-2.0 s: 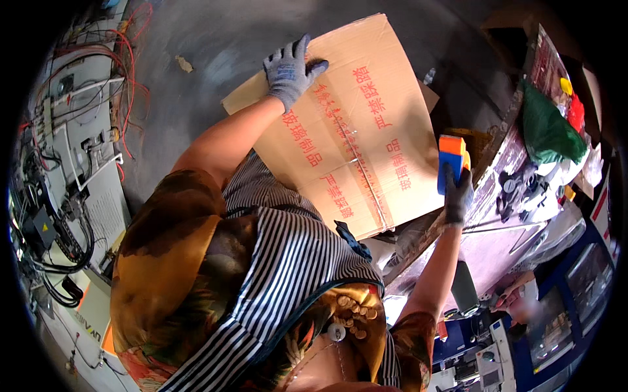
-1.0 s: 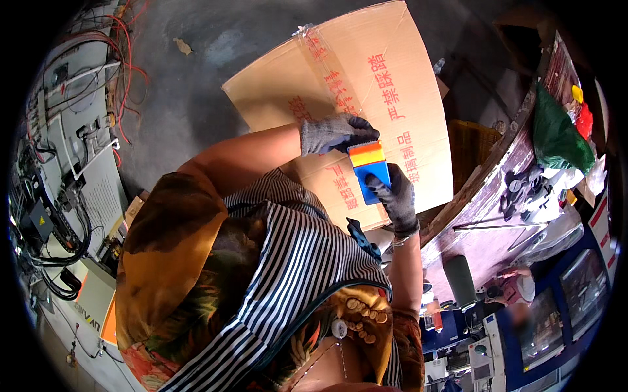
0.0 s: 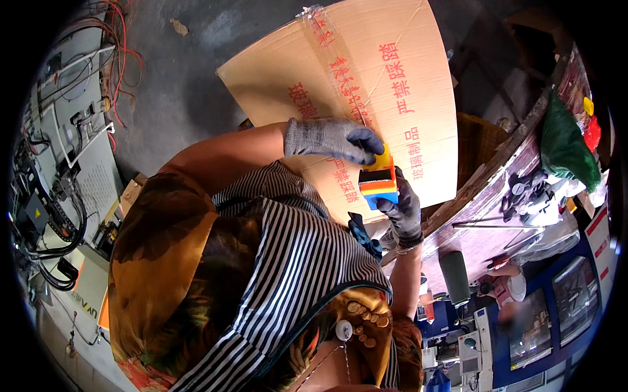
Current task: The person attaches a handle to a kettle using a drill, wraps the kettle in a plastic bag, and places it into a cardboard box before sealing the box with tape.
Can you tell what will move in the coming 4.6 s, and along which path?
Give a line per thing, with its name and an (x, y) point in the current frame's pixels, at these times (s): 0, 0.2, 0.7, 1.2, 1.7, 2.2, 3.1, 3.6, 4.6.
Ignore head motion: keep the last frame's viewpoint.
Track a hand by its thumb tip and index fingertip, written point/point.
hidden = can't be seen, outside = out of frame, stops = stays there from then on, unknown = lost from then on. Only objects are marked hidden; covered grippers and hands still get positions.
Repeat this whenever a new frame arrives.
blue and orange tape dispenser: (379, 180) (378, 182) (382, 181) (380, 176) (377, 174) (381, 175) (389, 184) (392, 182) (380, 171)
left hand: (369, 163)/(381, 153) (365, 177)/(378, 162) (377, 168)/(381, 163) (376, 156)/(378, 159) (370, 117)/(368, 109) (366, 131)/(375, 127) (371, 174)/(388, 159) (380, 169)/(391, 156) (376, 136)/(375, 136)
right hand: (376, 203)/(385, 176) (376, 206)/(384, 181) (379, 201)/(385, 175) (380, 196)/(386, 168) (379, 194)/(389, 166) (382, 198)/(389, 170) (385, 205)/(391, 178) (387, 202)/(389, 176) (380, 189)/(392, 162)

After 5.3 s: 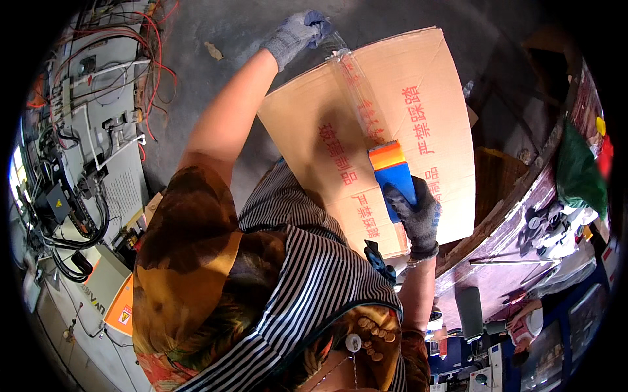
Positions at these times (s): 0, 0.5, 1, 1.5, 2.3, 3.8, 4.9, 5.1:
cardboard box with red lettering: (377, 135) (377, 133) (377, 132) (381, 135) (438, 238) (403, 199) (414, 223) (412, 225)
blue and orange tape dispenser: (391, 173) (391, 172) (392, 170) (388, 171) (408, 279) (409, 267) (456, 278) (467, 279)
left hand: (321, 32)/(329, 24) (349, 57)/(352, 58) (351, 52)/(352, 54) (377, 58)/(374, 48) (419, 88)/(422, 59) (431, 224)/(433, 226) (386, 247)/(395, 232) (394, 259)/(407, 256)
right hand: (388, 192)/(405, 178) (385, 186)/(402, 178) (387, 184)/(402, 178) (385, 186)/(400, 179) (403, 293)/(418, 281) (404, 281)/(416, 272) (444, 278)/(454, 287) (455, 273)/(467, 289)

